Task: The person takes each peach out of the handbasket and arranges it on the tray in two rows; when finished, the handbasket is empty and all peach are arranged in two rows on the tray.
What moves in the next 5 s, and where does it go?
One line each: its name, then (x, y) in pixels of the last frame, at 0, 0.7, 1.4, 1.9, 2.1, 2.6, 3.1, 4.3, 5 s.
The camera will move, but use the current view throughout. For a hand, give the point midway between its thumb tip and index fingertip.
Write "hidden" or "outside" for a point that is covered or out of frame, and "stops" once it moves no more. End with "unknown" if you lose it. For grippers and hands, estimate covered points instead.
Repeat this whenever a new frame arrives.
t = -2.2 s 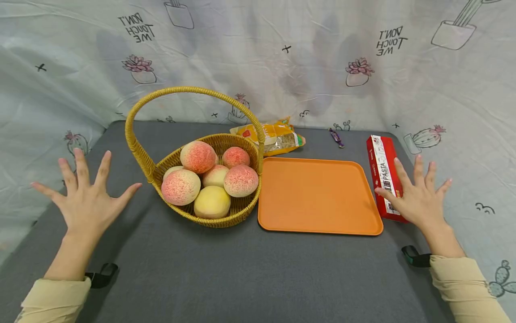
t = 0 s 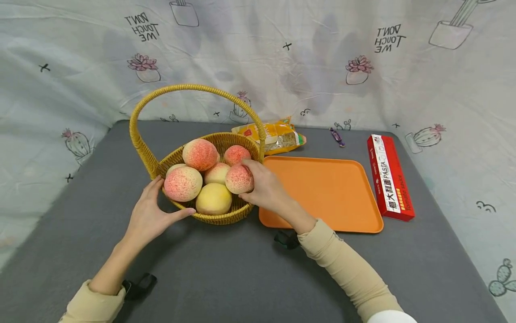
pink and cream peach: (239, 179) (249, 173) (293, 163) (295, 164) (290, 162) (279, 163) stops
right hand: (237, 180) (245, 174) (291, 165) (292, 164) (286, 162) (275, 159) (272, 158) (279, 153) (246, 192)

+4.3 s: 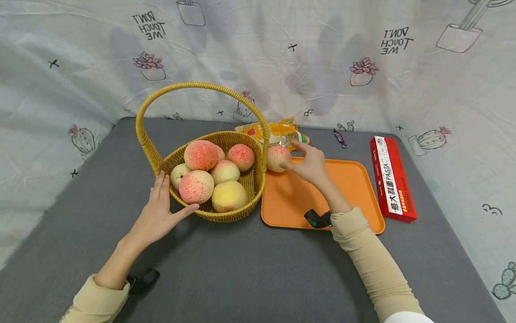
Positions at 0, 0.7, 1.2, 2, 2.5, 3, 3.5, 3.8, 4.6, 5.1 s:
pink speckled peach: (197, 187) (197, 187) (197, 187) (194, 191) (196, 192) (206, 187) (230, 171) (248, 165) (303, 145) (311, 155)
right hand: (283, 153) (249, 191) (209, 193) (187, 193) (191, 194) (203, 189) (230, 170) (253, 165) (308, 142) (315, 151)

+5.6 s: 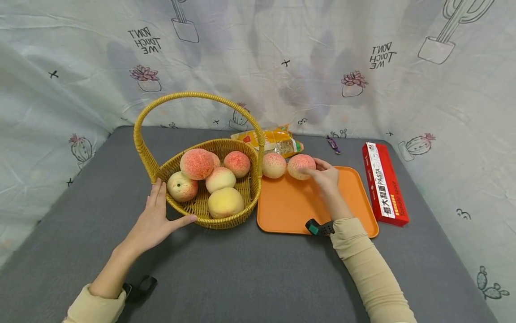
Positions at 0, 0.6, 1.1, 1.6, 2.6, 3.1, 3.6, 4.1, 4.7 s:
red-blushed peach: (197, 164) (197, 164) (197, 164) (197, 164) (197, 164) (195, 164) (196, 159) (210, 157) (250, 162)
right hand: (305, 163) (302, 166) (301, 165) (299, 152) (206, 165) (191, 160) (191, 158) (207, 154) (250, 161)

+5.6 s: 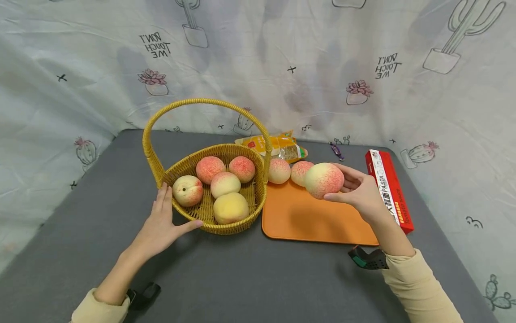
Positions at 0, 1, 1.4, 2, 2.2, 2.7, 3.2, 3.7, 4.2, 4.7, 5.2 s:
red-blushed peach: (324, 180) (337, 177) (331, 176) stops
right hand: (324, 180) (337, 176) (331, 174) (334, 175) (334, 174) (325, 162) (253, 189) (224, 204) (225, 212) (223, 205) (225, 197)

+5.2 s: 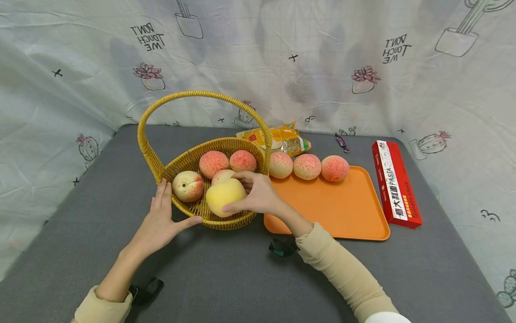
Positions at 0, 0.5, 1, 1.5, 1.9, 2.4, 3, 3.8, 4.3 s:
yellow peach: (226, 197) (240, 184) (262, 179) (272, 179) (279, 180) (297, 171) (309, 167) (312, 168) (319, 167)
right hand: (224, 194) (241, 178) (266, 172) (274, 173) (284, 174) (301, 168) (311, 166) (316, 167) (323, 166)

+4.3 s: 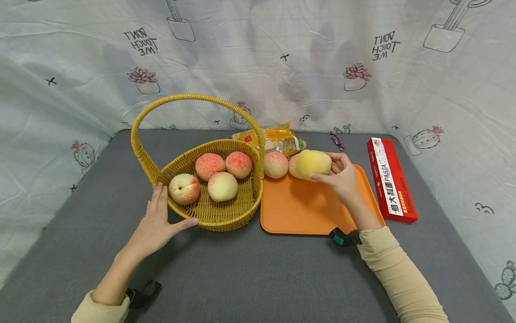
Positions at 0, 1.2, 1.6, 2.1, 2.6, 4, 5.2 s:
yellow peach: (314, 165) (360, 166) (361, 170) (357, 166) stops
cream peach with pink blush: (223, 188) (223, 188) (223, 188) (223, 188) (223, 188) (222, 188) (239, 195)
right hand: (317, 165) (362, 166) (365, 167) (357, 164) (352, 143) (215, 179) (235, 194)

